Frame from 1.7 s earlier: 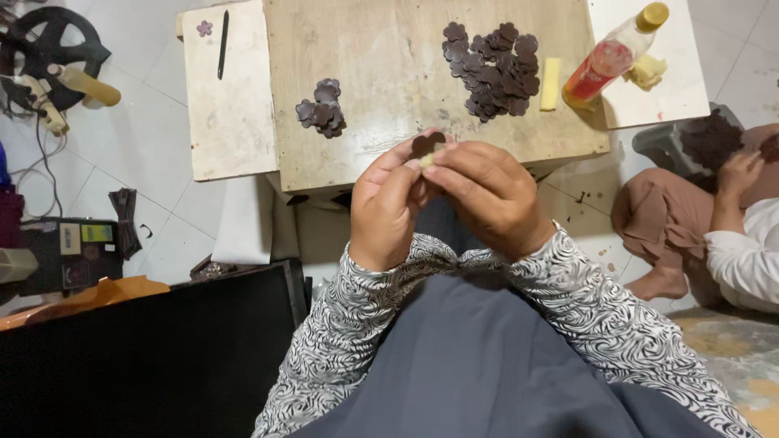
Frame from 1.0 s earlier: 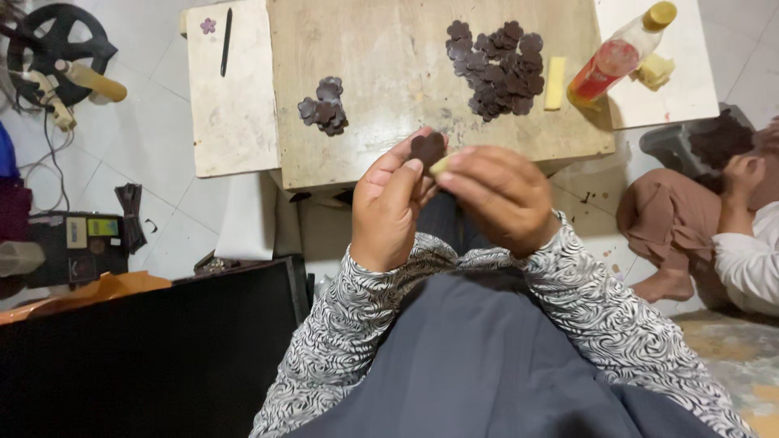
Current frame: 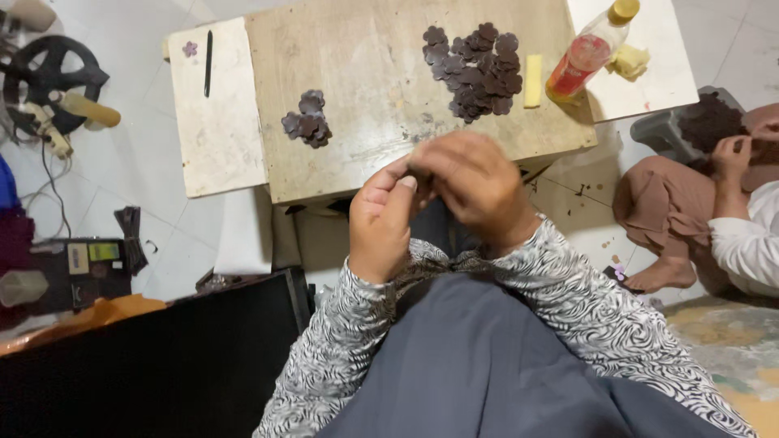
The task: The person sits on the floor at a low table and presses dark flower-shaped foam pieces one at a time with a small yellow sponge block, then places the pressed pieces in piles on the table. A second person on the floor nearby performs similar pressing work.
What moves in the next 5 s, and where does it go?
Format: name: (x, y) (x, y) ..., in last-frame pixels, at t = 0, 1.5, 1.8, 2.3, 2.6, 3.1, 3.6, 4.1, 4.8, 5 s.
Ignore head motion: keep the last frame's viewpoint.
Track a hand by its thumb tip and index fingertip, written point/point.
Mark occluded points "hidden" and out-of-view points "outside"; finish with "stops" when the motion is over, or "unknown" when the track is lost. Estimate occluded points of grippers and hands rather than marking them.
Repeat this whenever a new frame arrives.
dark brown flower-shaped foam piece: (420, 174) (419, 160) (421, 162) (419, 165) (419, 164) (415, 163) (412, 172) (420, 173) (404, 165) (405, 166)
small yellow sponge block: hidden (439, 170) (433, 150) (425, 157) (441, 145) (448, 141) (422, 164) (428, 156) (409, 180) (418, 162)
left hand: (411, 173)/(427, 153) (413, 172)/(426, 147) (415, 170)/(425, 148) (418, 172)/(425, 150) (404, 177)/(417, 154) (398, 168)/(408, 158) (406, 177)/(403, 139) (413, 184)/(418, 154) (394, 171)/(407, 140) (390, 172)/(399, 141)
right hand: (437, 168)/(422, 150) (450, 169)/(439, 152) (451, 167)/(442, 143) (437, 172)/(429, 154) (450, 156)/(441, 136) (460, 153)/(451, 133) (433, 171)/(425, 154) (431, 161)/(424, 147) (425, 183)/(414, 171) (430, 177)/(423, 167)

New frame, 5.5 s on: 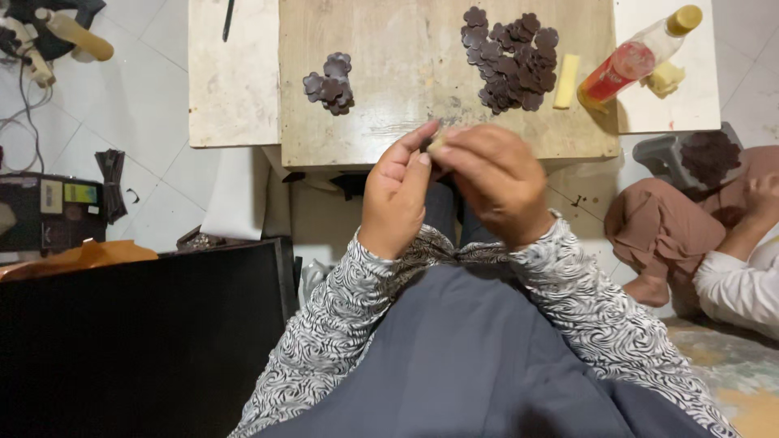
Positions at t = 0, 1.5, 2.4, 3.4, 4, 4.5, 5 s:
dark brown flower-shaped foam piece: hidden (446, 146) hidden (427, 152) (425, 152) (425, 145) (404, 160)
small yellow sponge block: (437, 145) (456, 167) (425, 150) (433, 155) (438, 148) (421, 173) (496, 181)
left hand: (426, 155)/(436, 123) (435, 166)/(440, 134) (433, 168)/(450, 150) (415, 158)/(443, 140) (414, 161)/(432, 139) (406, 154)/(425, 131) (401, 148)/(403, 146)
right hand: (452, 160)/(448, 149) (470, 168)/(460, 151) (443, 173)/(436, 154) (450, 172)/(442, 154) (455, 164)/(445, 146) (444, 187)/(434, 171) (499, 178)/(492, 164)

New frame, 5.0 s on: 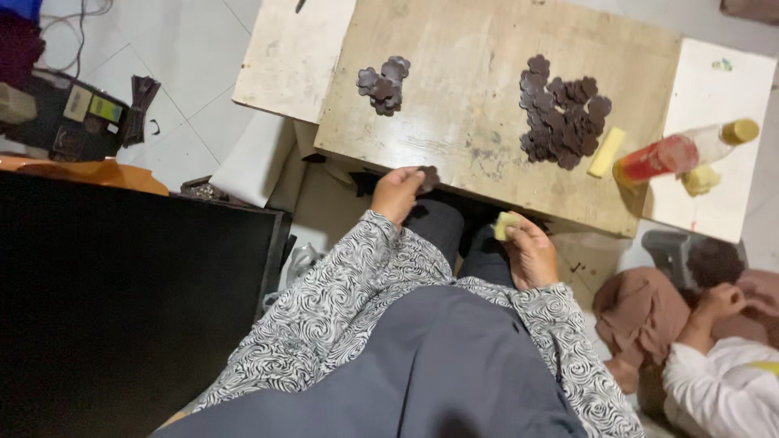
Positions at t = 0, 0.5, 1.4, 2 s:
dark brown flower-shaped foam piece: (426, 178) (390, 102) stops
small yellow sponge block: (506, 225) (512, 222) (532, 221) (530, 217)
left hand: (426, 166)/(429, 164) (421, 155)/(396, 119) (561, 142)/(549, 118) (538, 134)/(537, 120)
right hand: (510, 223)/(507, 208) (514, 217)/(511, 207) (536, 220)/(534, 209) (534, 213)/(537, 203)

